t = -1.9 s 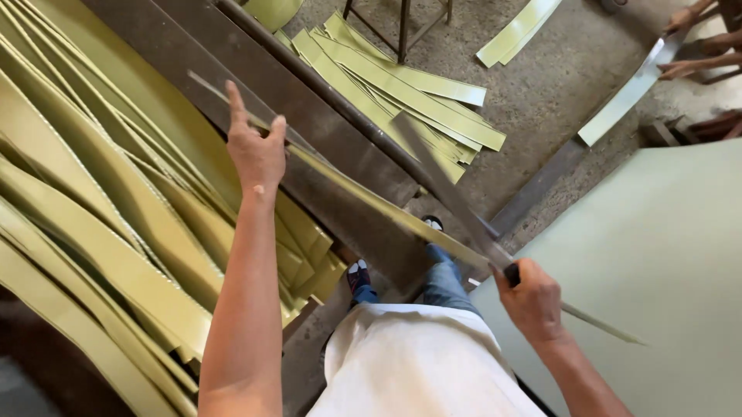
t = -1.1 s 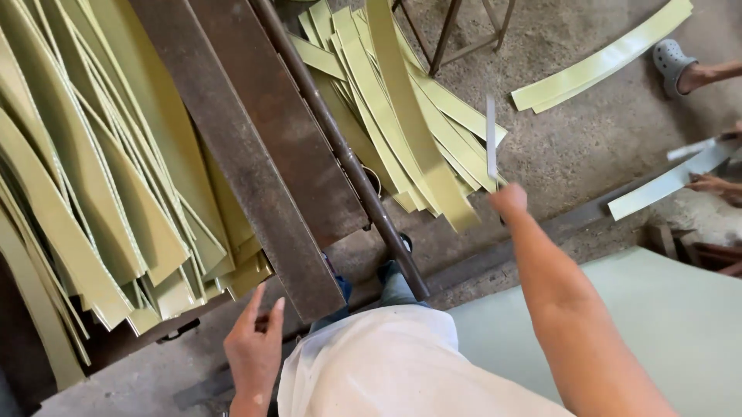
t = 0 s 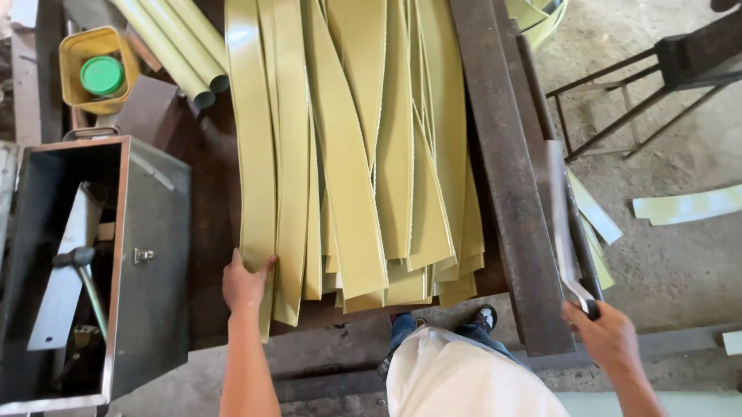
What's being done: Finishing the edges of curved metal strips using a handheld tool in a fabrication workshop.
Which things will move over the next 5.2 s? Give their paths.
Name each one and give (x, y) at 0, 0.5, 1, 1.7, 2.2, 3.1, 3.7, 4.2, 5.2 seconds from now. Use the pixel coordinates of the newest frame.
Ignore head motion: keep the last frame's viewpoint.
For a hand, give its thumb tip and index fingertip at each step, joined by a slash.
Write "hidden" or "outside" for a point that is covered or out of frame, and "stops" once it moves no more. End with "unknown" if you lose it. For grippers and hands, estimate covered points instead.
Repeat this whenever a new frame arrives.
flat metal beater tool with black handle: (563, 243) (521, 256) (529, 276) (571, 266) (551, 287) (543, 309) (574, 403) (603, 386) (605, 358)
curved yellow-green metal strip with grey side: (254, 133) (259, 206) (585, 260) (537, 212) (554, 183) (561, 203) (567, 205) (566, 201) (579, 200)
left hand: (275, 259)/(233, 251) (229, 268)/(212, 289) (460, 296)/(475, 302) (486, 275)/(492, 282) (495, 250)/(461, 255) (507, 253)/(491, 229) (504, 255)/(495, 230) (508, 260)/(509, 233) (513, 264)/(514, 238)
right hand: (569, 306)/(570, 310) (535, 316)/(541, 319) (530, 347)/(529, 342) (544, 330)/(546, 336) (562, 345)/(570, 358) (563, 353)/(566, 374) (601, 392)/outside outside (596, 406)/outside

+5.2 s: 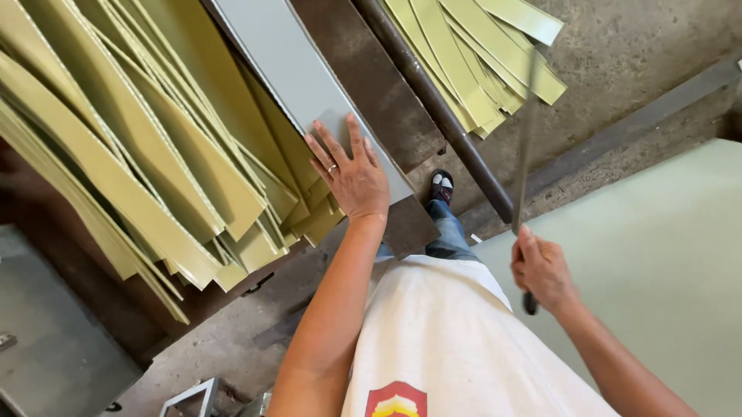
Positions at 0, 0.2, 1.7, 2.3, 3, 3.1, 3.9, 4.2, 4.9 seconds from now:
flat metal beater tool with black handle: (521, 185) (501, 228) (503, 237) (475, 233) (516, 129) (474, 215) (470, 170) (442, 203) (472, 183)
curved yellow-green metal strip with grey side: (290, 58) (290, 63) (283, 62) (292, 66) (294, 70) (296, 73) (294, 83) (289, 79) (303, 77)
left hand: (368, 141)/(351, 113) (367, 142)/(352, 114) (366, 143)/(354, 113) (366, 143)/(349, 114) (354, 126)/(334, 97) stops
right hand: (515, 240)/(516, 269) (498, 249)/(512, 274) (499, 274)/(495, 274) (476, 239)/(475, 253) (520, 187)/(515, 217) (500, 195)/(498, 230) (473, 205)/(480, 222) (471, 238)/(499, 245) (497, 193)/(500, 222)

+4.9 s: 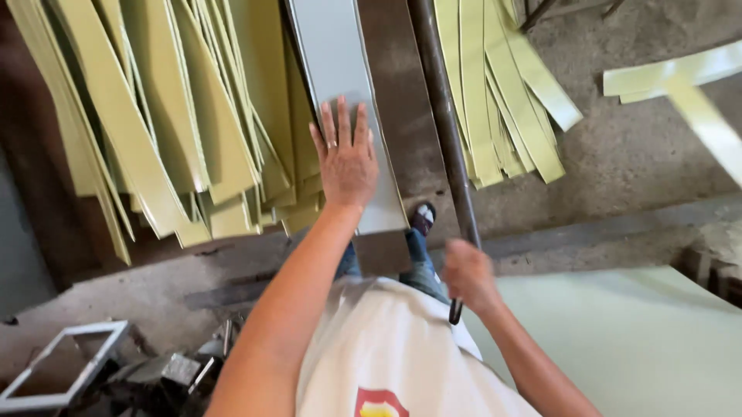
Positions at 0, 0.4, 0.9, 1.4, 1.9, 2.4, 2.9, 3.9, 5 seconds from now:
flat metal beater tool with black handle: (454, 226) (422, 229) (546, 226) (407, 250) (431, 232) (434, 229) (470, 225) (433, 228) (427, 219)
curved yellow-green metal strip with grey side: (335, 64) (336, 63) (328, 67) (322, 61) (304, 20) (301, 16) (325, 30) (325, 43) (328, 56)
left hand: (366, 134)/(357, 99) (367, 137)/(359, 102) (371, 156)/(365, 119) (367, 158)/(361, 123) (379, 167)/(363, 133) (373, 149)/(358, 95) (364, 102)/(355, 65) (362, 112)/(356, 71) (361, 121)/(353, 81)
right hand: (474, 244)/(466, 271) (430, 268)/(441, 284) (518, 282)/(498, 303) (425, 283)/(437, 302) (439, 288)/(457, 303) (441, 283)/(463, 283) (473, 288)/(468, 309) (441, 279)/(437, 305) (442, 253)/(440, 282)

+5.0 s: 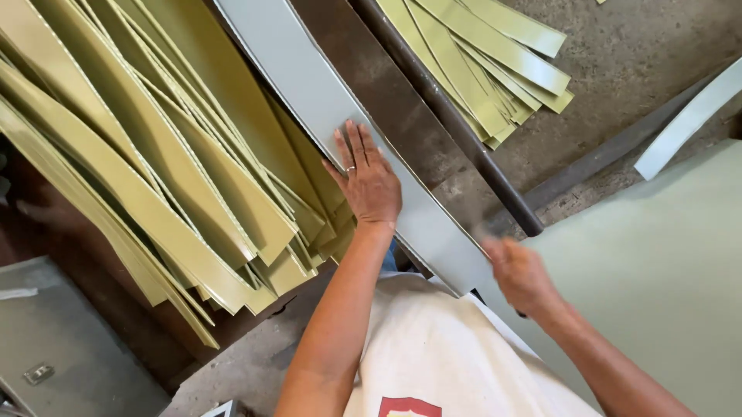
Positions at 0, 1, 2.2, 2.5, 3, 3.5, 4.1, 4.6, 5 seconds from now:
flat metal beater tool with black handle: (473, 214) (519, 215) (546, 246) (513, 239) (460, 253) (545, 163) (506, 186) (476, 189) (512, 227)
curved yellow-green metal strip with grey side: (330, 116) (366, 169) (367, 182) (369, 178) (372, 179) (382, 186) (381, 184) (391, 197) (414, 232)
left hand: (379, 155)/(360, 126) (382, 176)/(358, 150) (391, 176)/(377, 146) (391, 177)/(376, 147) (388, 175)/(367, 148) (375, 159)/(357, 132) (377, 157)/(357, 130) (384, 164)/(364, 139) (372, 170)/(353, 144)
right hand: (500, 239)/(509, 266) (509, 277)/(536, 291) (538, 287)/(540, 317) (519, 287)/(527, 316) (514, 261)/(522, 291) (542, 233)/(542, 263) (506, 224)/(519, 254) (466, 251)/(498, 262) (497, 285)/(527, 301)

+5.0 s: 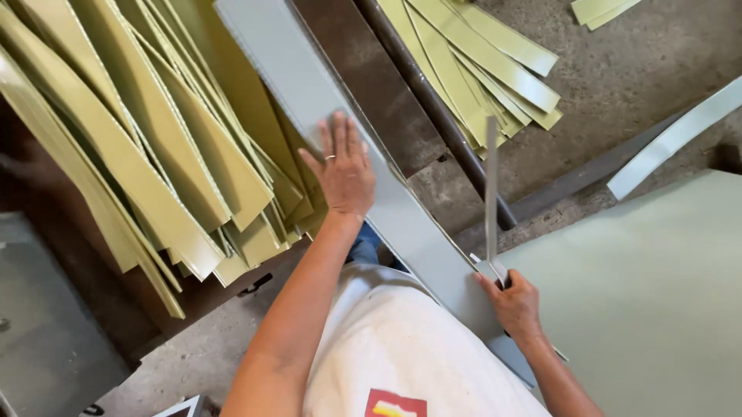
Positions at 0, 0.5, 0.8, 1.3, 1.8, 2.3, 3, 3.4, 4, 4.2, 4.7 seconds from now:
flat metal beater tool with black handle: (492, 220) (522, 189) (443, 226) (496, 191) (496, 169) (503, 139) (461, 153) (483, 207) (500, 192) (512, 186) (427, 186)
curved yellow-green metal strip with grey side: (397, 214) (400, 219) (401, 217) (402, 219) (405, 224) (402, 210) (413, 221) (422, 257) (419, 240) (421, 235) (413, 231)
left hand: (361, 147)/(345, 118) (370, 150)/(357, 120) (370, 148)/(355, 117) (370, 148)/(355, 117) (344, 110)/(330, 82) (346, 106)/(333, 75) (349, 111)/(334, 84) (334, 90)/(317, 59) (336, 96)/(320, 64) stops
right hand: (473, 276)/(501, 294) (513, 249)/(527, 272) (466, 270)/(484, 294) (489, 226)/(492, 256) (498, 210)/(503, 241) (479, 195)/(481, 222) (438, 221)/(469, 231) (462, 266)/(487, 283) (500, 238)/(511, 255) (498, 216)/(499, 245) (465, 212)/(473, 241)

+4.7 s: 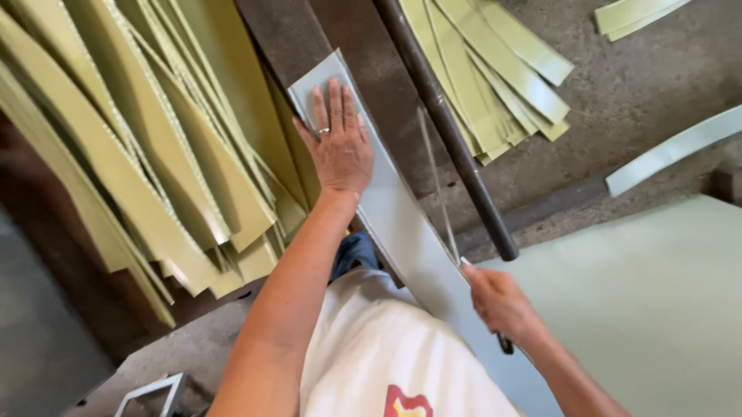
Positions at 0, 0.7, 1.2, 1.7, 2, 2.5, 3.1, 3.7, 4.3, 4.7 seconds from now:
flat metal beater tool with black handle: (448, 226) (420, 203) (437, 191) (410, 193) (405, 185) (453, 160) (459, 187) (460, 133) (421, 215) (410, 231)
curved yellow-green metal strip with grey side: (429, 272) (429, 279) (432, 292) (432, 286) (431, 284) (426, 278) (442, 296) (404, 192) (302, 78) (294, 101)
left hand: (364, 122)/(350, 87) (362, 123)/(348, 89) (358, 125)/(347, 95) (354, 118)/(342, 85) (354, 119)/(342, 85) (353, 116)/(341, 84) (355, 118)/(344, 87) (436, 319)/(416, 298) (328, 132)/(320, 140) (351, 189)/(342, 193)
right hand: (485, 259)/(490, 290) (459, 238)/(467, 264) (457, 244)/(470, 266) (449, 219)/(457, 246) (441, 210)/(448, 240) (449, 183)/(455, 216) (457, 258)/(487, 266) (442, 203)/(469, 222) (437, 281)/(447, 285) (430, 302)/(444, 308)

